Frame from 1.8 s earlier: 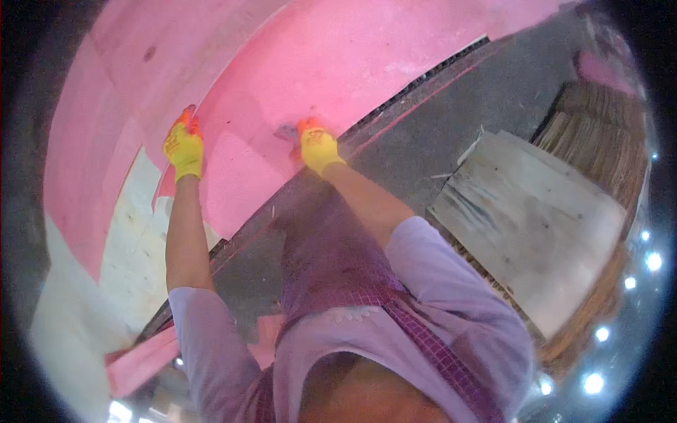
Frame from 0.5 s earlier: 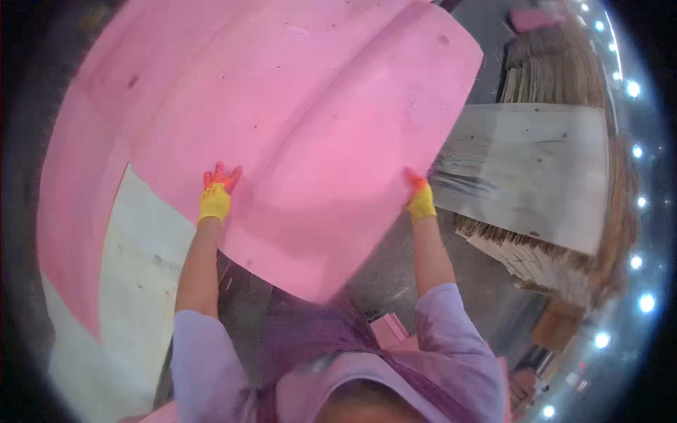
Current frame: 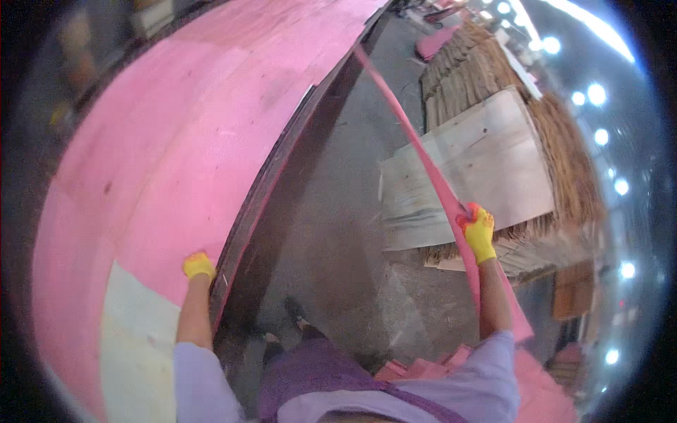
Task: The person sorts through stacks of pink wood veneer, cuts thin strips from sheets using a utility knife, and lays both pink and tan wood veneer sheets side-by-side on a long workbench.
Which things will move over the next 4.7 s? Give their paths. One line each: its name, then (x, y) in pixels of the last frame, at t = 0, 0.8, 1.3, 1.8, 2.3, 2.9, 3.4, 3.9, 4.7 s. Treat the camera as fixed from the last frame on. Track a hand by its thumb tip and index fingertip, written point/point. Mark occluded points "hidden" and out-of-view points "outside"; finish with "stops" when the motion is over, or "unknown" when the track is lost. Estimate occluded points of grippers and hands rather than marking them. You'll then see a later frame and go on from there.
utility knife: (467, 213) (366, 228) (107, 369) (148, 352) (181, 337) (200, 344) (195, 344) (186, 326) outside
wide pink veneer sheet: (439, 185) (203, 268) (138, 381) (150, 371) (147, 363) (152, 376) (154, 399) (151, 390) (133, 391)
left hand: (216, 267)/(205, 255) (175, 318)/(173, 303) outside/(163, 417) outside outside outside/(182, 422) outside outside outside
right hand: (460, 217)/(465, 208) (383, 238)/(362, 219) (115, 365)/(96, 366) (185, 345)/(192, 354) (178, 344)/(184, 352) (189, 341)/(192, 342) (184, 341)/(190, 344) (186, 331)/(195, 324) outside

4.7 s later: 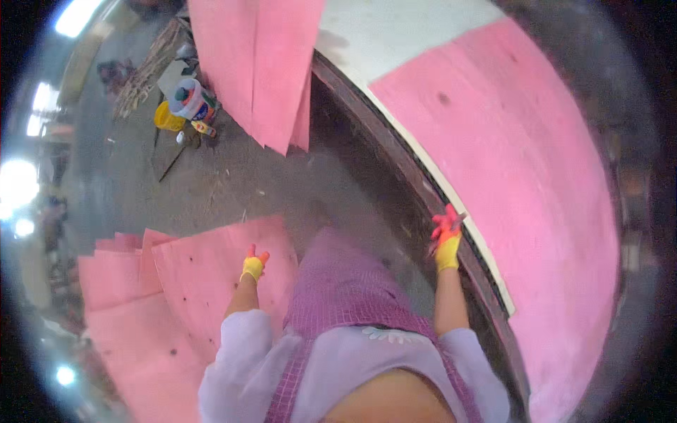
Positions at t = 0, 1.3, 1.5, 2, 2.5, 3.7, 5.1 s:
utility knife: (444, 233) outside (362, 10) (327, 11) (335, 13) (449, 222) (406, 336)
thin pink veneer strip: hidden hidden hidden hidden hidden (366, 189) (399, 237)
left hand: (267, 254)/(251, 245) (283, 10)/outside outside outside outside outside (365, 111)/(365, 107)
right hand: (447, 217)/(448, 208) (345, 1)/outside (351, 14)/(364, 7) (316, 14)/(335, 5) (320, 10)/(337, 7) (465, 204)/(461, 203) (423, 340)/(426, 335)

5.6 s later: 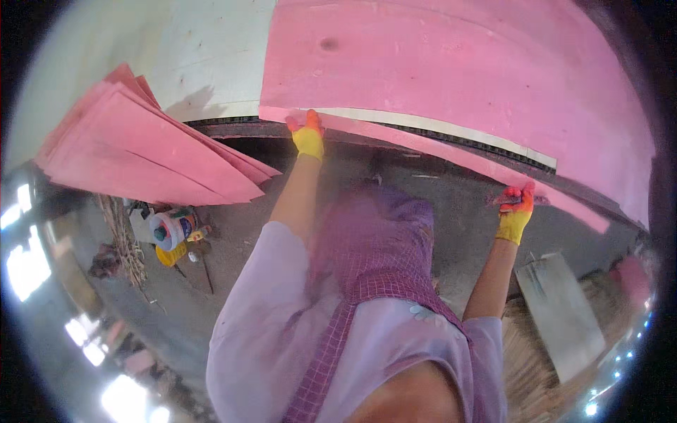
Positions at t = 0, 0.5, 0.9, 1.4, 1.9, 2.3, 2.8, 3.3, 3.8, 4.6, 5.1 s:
utility knife: (516, 200) (503, 169) (494, 151) (485, 144) (491, 146) (492, 244) (506, 285) (541, 284) (565, 320) (587, 362) (610, 338)
thin pink veneer strip: (439, 148) (442, 135) (448, 137) (460, 139) (472, 144) (500, 141) (500, 141) (500, 141) (500, 141) (500, 141) hidden
gray-stained tan veneer sheets: (561, 315) (561, 315) (561, 315) (561, 315) (561, 315) (561, 315) (561, 315) (561, 315) (561, 315) (568, 331) (607, 320)
left hand: (314, 113)/(288, 118) (305, 121)/(297, 120) (305, 114)/(290, 121) (303, 115)/(295, 129) (319, 111)/(308, 110) (375, 91)/(363, 84) (451, 101)/(447, 84) unknown
right hand: (529, 186)/(525, 180) (498, 145)/(491, 148) (487, 142)/(483, 145) (482, 144)/(478, 155) (489, 152)/(490, 157) (490, 245)/(485, 252) (504, 280)/(497, 281) (546, 279)/(540, 277) (569, 315)/(564, 316) (587, 356)/(585, 366) (609, 336)/(610, 342)

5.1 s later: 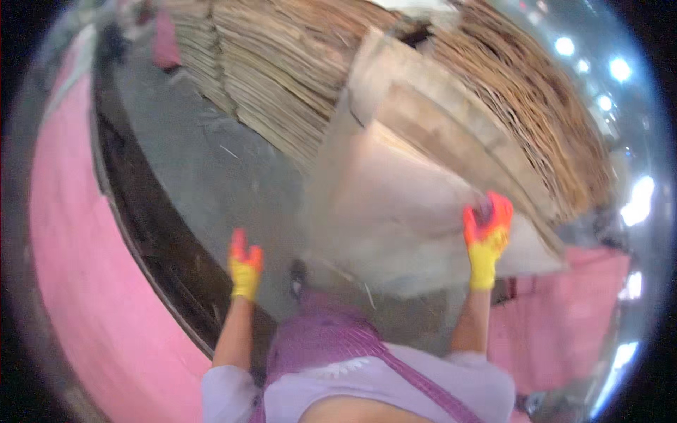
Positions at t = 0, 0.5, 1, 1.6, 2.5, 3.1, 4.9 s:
utility knife: (483, 211) (497, 196) (473, 138) outside outside outside hidden
gray-stained tan veneer sheets: (413, 217) (431, 205) (413, 173) (350, 77) stops
smooth pale veneer sheet: hidden outside outside outside outside outside (263, 42)
left hand: (255, 250)/(241, 235) (322, 180)/(316, 155) (228, 135)/(221, 117) (230, 20)/(228, 3) outside outside (156, 41)/(164, 40)
right hand: (473, 211)/(494, 196) (486, 200)/(501, 188) (463, 132)/(485, 127) outside outside outside (222, 98)/(219, 104)

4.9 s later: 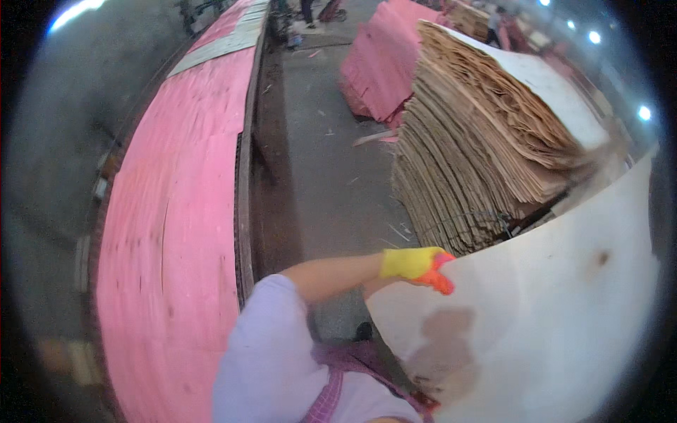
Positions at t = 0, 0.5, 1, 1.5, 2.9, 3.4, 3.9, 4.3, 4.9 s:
utility knife: hidden (401, 271) (321, 161) (276, 103) (258, 46) (262, 51) (248, 47) (239, 50) (221, 56)
smooth pale veneer sheet: (529, 312) (327, 124) (188, 146) (208, 160) (207, 70) (209, 70) (208, 79) (195, 70) (195, 70)
tan veneer sheet with small knots: hidden hidden hidden hidden (171, 104) (171, 104) (171, 104) (192, 142) (175, 101)
left hand: (448, 290)/(452, 280) (199, 234)/(197, 224) (178, 236)/(169, 244) (226, 204)/(225, 209) (222, 95)/(217, 101) (228, 90)/(224, 98) (224, 86)/(219, 92) (244, 133)/(249, 140) (232, 132)/(232, 134)
right hand: (457, 364)/(447, 358) (417, 254)/(402, 257) (276, 132)/(276, 136) (271, 104)/(274, 111) (254, 49)/(255, 50) (259, 52)/(260, 52) (250, 49)/(252, 49) (233, 84)/(232, 92) (224, 57)/(224, 62)

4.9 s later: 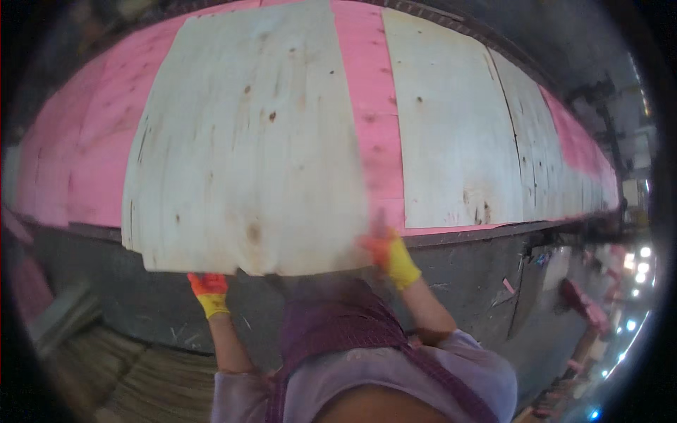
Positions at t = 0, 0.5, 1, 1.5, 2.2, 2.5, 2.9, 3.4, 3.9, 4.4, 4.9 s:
utility knife: (381, 224) (404, 202) (396, 198) (339, 262) (294, 270) (239, 281) (196, 256) (155, 228) (133, 227) (164, 235) (158, 246)
tan veneer sheet with small knots: (254, 143) (298, 114) (290, 124) (280, 117) stops
tan veneer sheet with dark streaks: hidden (159, 170) (159, 170) (159, 170) (150, 174) (129, 171) (101, 172) (107, 173) (109, 170) (114, 168) (104, 185)
tan veneer sheet with short dark marks: hidden hidden hidden hidden (118, 200) (77, 211) (79, 206) (80, 201) stops
left hand: (191, 271)/(205, 262) (228, 216)/(237, 217) (240, 220)/(251, 226) (159, 267)/(161, 270) (144, 230)/(141, 226) (99, 237)/(99, 231) (64, 238)/(68, 234) (79, 242)/(81, 241) (95, 251)/(96, 259) (107, 235)/(107, 238) (95, 254)/(97, 257)
right hand: (360, 241)/(361, 232) (394, 212)/(396, 210) (395, 210)/(401, 208) (333, 255)/(335, 263) (297, 255)/(298, 265) (243, 264)/(241, 271) (148, 243)/(153, 245) (148, 235)/(162, 228) (124, 233)/(137, 231) (156, 240)/(168, 237) (151, 252)/(165, 248)

